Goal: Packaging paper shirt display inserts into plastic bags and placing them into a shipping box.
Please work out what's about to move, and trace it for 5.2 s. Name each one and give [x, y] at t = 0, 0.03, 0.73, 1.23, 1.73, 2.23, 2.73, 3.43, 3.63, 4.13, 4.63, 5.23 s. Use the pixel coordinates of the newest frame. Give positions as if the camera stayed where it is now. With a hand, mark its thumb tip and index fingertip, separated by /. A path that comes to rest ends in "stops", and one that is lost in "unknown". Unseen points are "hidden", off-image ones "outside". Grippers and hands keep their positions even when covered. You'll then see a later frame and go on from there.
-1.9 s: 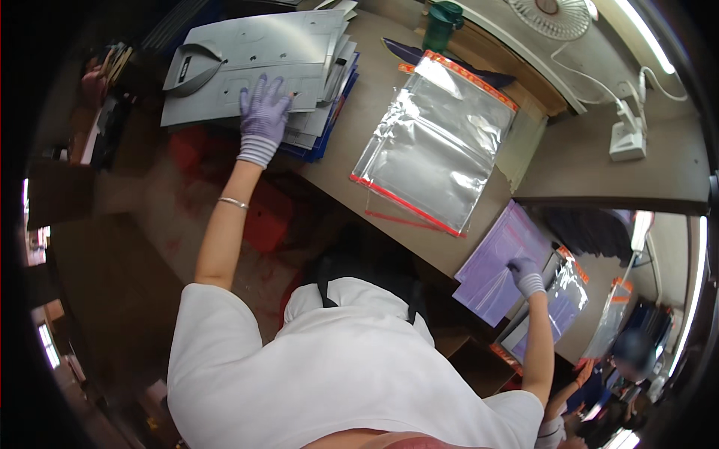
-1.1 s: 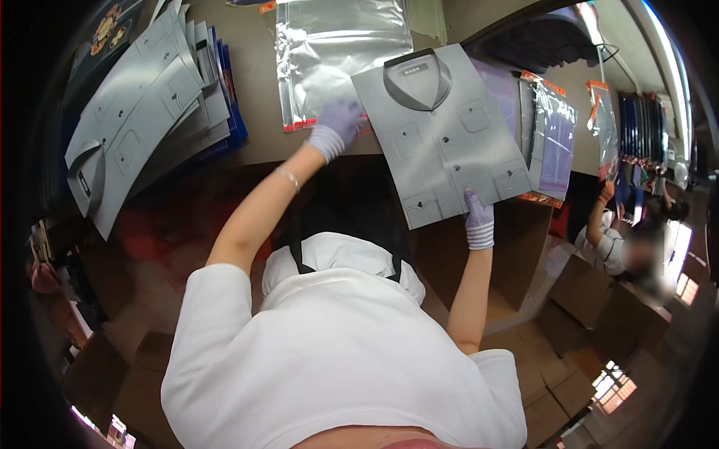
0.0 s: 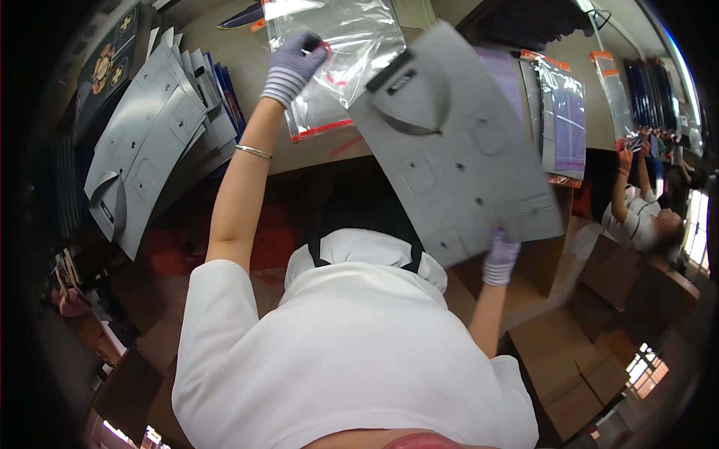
grey paper shirt: [458, 152] [463, 158] [415, 163] [407, 164] [408, 165] [411, 136] [396, 137] [395, 138] [387, 137] [372, 88] [387, 80] [387, 80]
clear plastic bag with orange header: [337, 51] [338, 53] [338, 54] [342, 53] [338, 49] [372, 50] [376, 57] [394, 133] [384, 134] [367, 83] [363, 77] [380, 85]
purple paper trousers: [503, 79] [503, 79] [503, 79] [503, 79] [503, 79] [503, 79] [503, 79] [503, 79] [503, 79] [503, 79] [503, 140] [400, 93]
left hand: [325, 45]/[318, 42] [328, 50]/[320, 48] [302, 110]/[297, 104] [301, 109]/[298, 103] [295, 100]/[291, 95] [316, 103]/[319, 103] [323, 95]/[324, 96] [356, 221]/[350, 222] [362, 225]/[359, 224] [370, 211]/[371, 210] [363, 124]/[365, 119] [399, 133]/[399, 128]
right hand: [492, 226]/[500, 218] [504, 229]/[509, 219] [472, 215]/[470, 204] [467, 219]/[466, 207] [463, 222]/[460, 209] [436, 197]/[430, 198] [446, 73]/[449, 68] [449, 215]/[446, 214] [444, 191]/[444, 196] [390, 162]/[386, 151] [500, 179]/[497, 177] [420, 148]/[415, 143]

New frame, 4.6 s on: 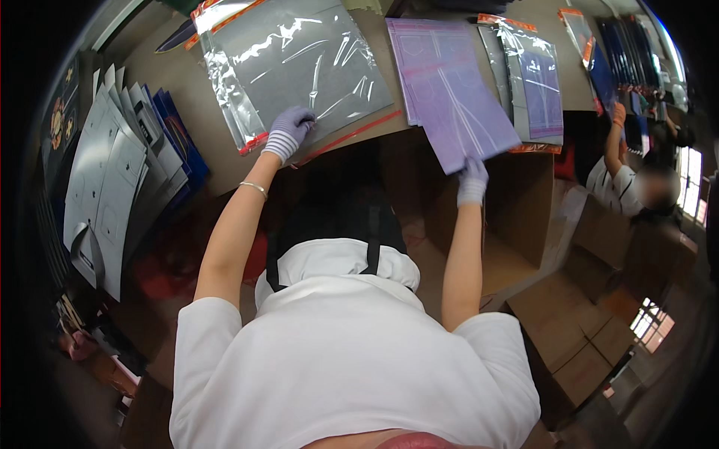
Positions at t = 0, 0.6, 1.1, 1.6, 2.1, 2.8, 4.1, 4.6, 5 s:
grey paper shirt: [301, 73] [301, 73] [301, 73] [301, 73] [301, 73] [295, 76] [518, 62] [511, 71] [511, 71]
clear plastic bag with orange header: [301, 73] [307, 85] [311, 107] [312, 115] [287, 110] [296, 71] [515, 60] [509, 67] [509, 67]
purple paper trousers: [461, 112] [326, 86] [313, 81] [313, 81] [313, 81] [307, 56] hidden hidden hidden
grey paper shirt: [101, 191] [101, 191] [101, 191] [101, 191] [101, 191] [101, 191] [101, 191] [88, 200] [197, 119]
left hand: [307, 123]/[308, 118] [338, 129]/[338, 122] [287, 165]/[295, 171] [293, 179]/[299, 178] [269, 176]/[290, 174] [220, 168]/[236, 151] [197, 175]/[194, 167] [98, 238]/[96, 221] [147, 224]/[147, 206]
right hand: [466, 154]/[463, 152] [364, 140]/[359, 135] [351, 171]/[351, 164] [311, 187]/[310, 179] [416, 201]/[413, 195] [347, 66]/[356, 62] [503, 61]/[507, 52] [344, 89]/[327, 104] [364, 102]/[333, 93]

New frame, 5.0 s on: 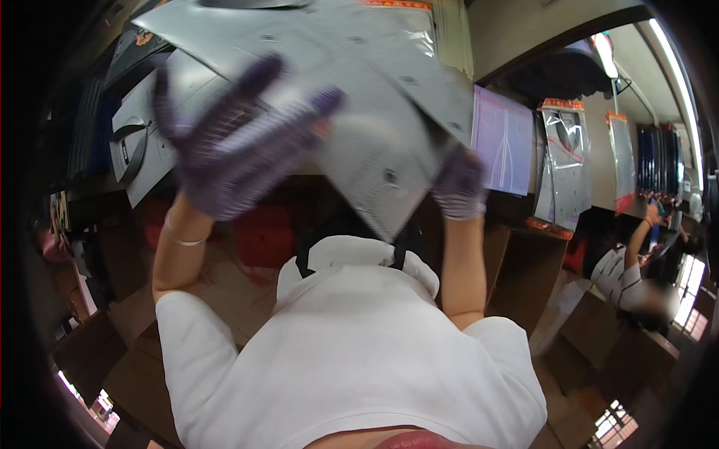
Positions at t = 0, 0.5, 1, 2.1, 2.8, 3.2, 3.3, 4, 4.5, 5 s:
grey paper shirt: [348, 95] [483, 151] [491, 182] [423, 194] [418, 193] [415, 185] [418, 189] [416, 197] [421, 182] [408, 166]
clear plastic bag with orange header: [410, 28] [372, 80] [371, 80] [379, 70] [384, 71] [388, 87] [388, 92] [384, 79] [392, 77] [394, 76]
left hand: [305, 144]/[330, 130] [366, 136]/[369, 130] [367, 115]/[369, 118] [350, 107]/[345, 101] [334, 114]/[336, 108] [327, 106]/[326, 111] [342, 109]/[327, 108] [331, 107]/[332, 103] [351, 116]/[346, 116] [358, 111]/[344, 111]
right hand: [467, 150]/[445, 133] [495, 221]/[501, 215] [499, 269]/[508, 262] [460, 254]/[464, 241] [450, 250]/[452, 238] [436, 242]/[438, 230] [436, 244]/[439, 233] [448, 257]/[450, 245] [432, 242]/[432, 233] [472, 123]/[472, 119]

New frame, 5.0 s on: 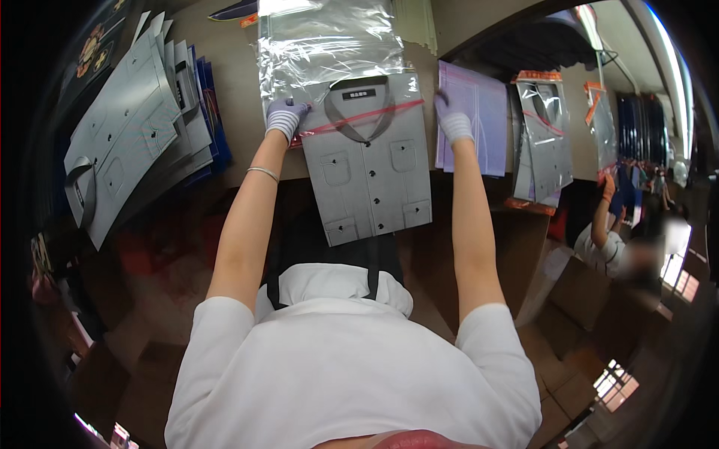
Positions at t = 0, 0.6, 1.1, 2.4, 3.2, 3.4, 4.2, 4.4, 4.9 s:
grey paper shirt: [368, 157] [367, 139] [402, 114] [419, 71] [356, 94] stops
clear plastic bag with orange header: [343, 62] [359, 117] [388, 119] [407, 57] [335, 89] [351, 84] [372, 98] [340, 106] [342, 123]
purple paper trousers: [476, 118] [476, 118] [476, 118] [476, 118] [487, 169] [483, 191] [366, 74] [341, 99] [341, 99]
red adhesive backing strip: hidden hidden hidden hidden [390, 161] [390, 161] [390, 161] [390, 161] [353, 182]
left hand: [308, 106]/[293, 108] [310, 192]/[310, 191] [310, 213]/[318, 199] [249, 10]/[249, 10] [331, 135]/[330, 132] [365, 117]/[366, 115] [384, 138]/[383, 131] [349, 133]/[352, 130] [304, 185]/[317, 190]
right hand: [434, 102]/[434, 98] [432, 180]/[433, 176] [503, 184]/[502, 186] [472, 164]/[470, 140] [478, 211]/[473, 205] [457, 251]/[452, 248] [354, 155]/[348, 144] [360, 185]/[358, 179] [323, 195]/[322, 186]

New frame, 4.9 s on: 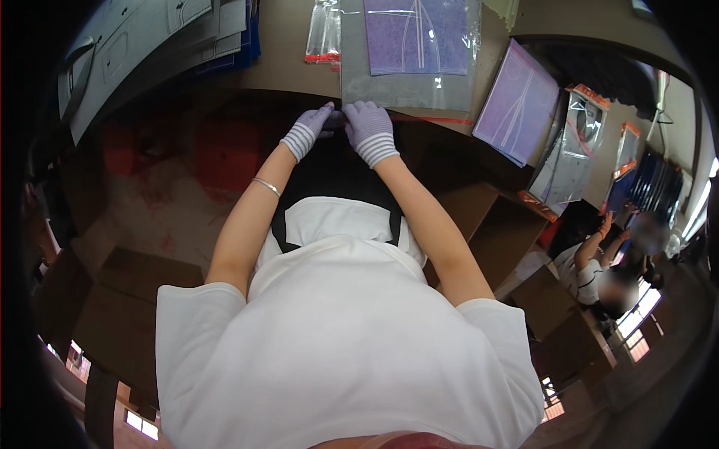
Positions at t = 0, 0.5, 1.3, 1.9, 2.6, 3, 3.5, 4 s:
grey paper shirt: [407, 54] [407, 54] [401, 15] [580, 212] [590, 151] [591, 160] [580, 154] [580, 154]
clear plastic bag with orange header: [407, 54] [386, 58] [407, 10] [581, 212] [591, 152] [593, 160] [583, 152] [583, 152]
purple paper trousers: [418, 34] [418, 34] [405, 10] [537, 89] [598, 157] [602, 164] [591, 161] [591, 161]
red adhesive backing strip: [416, 118] [526, 204] hidden hidden hidden hidden hidden hidden
left hand: [328, 107]/[339, 116] [307, 99]/[315, 106] [267, 56]/[298, 48] [271, 58]/[298, 56] [255, 67]/[281, 62] [259, 65]/[283, 63] [290, 64]/[304, 67] [176, 37]/[177, 10]
right hand: [349, 123]/[351, 112] [530, 222]/[530, 224] [455, 55]/[456, 52] [606, 223]/[603, 217] [560, 144]/[560, 146] [574, 118]/[573, 119] [447, 210]/[447, 190] [397, 138]/[390, 130]

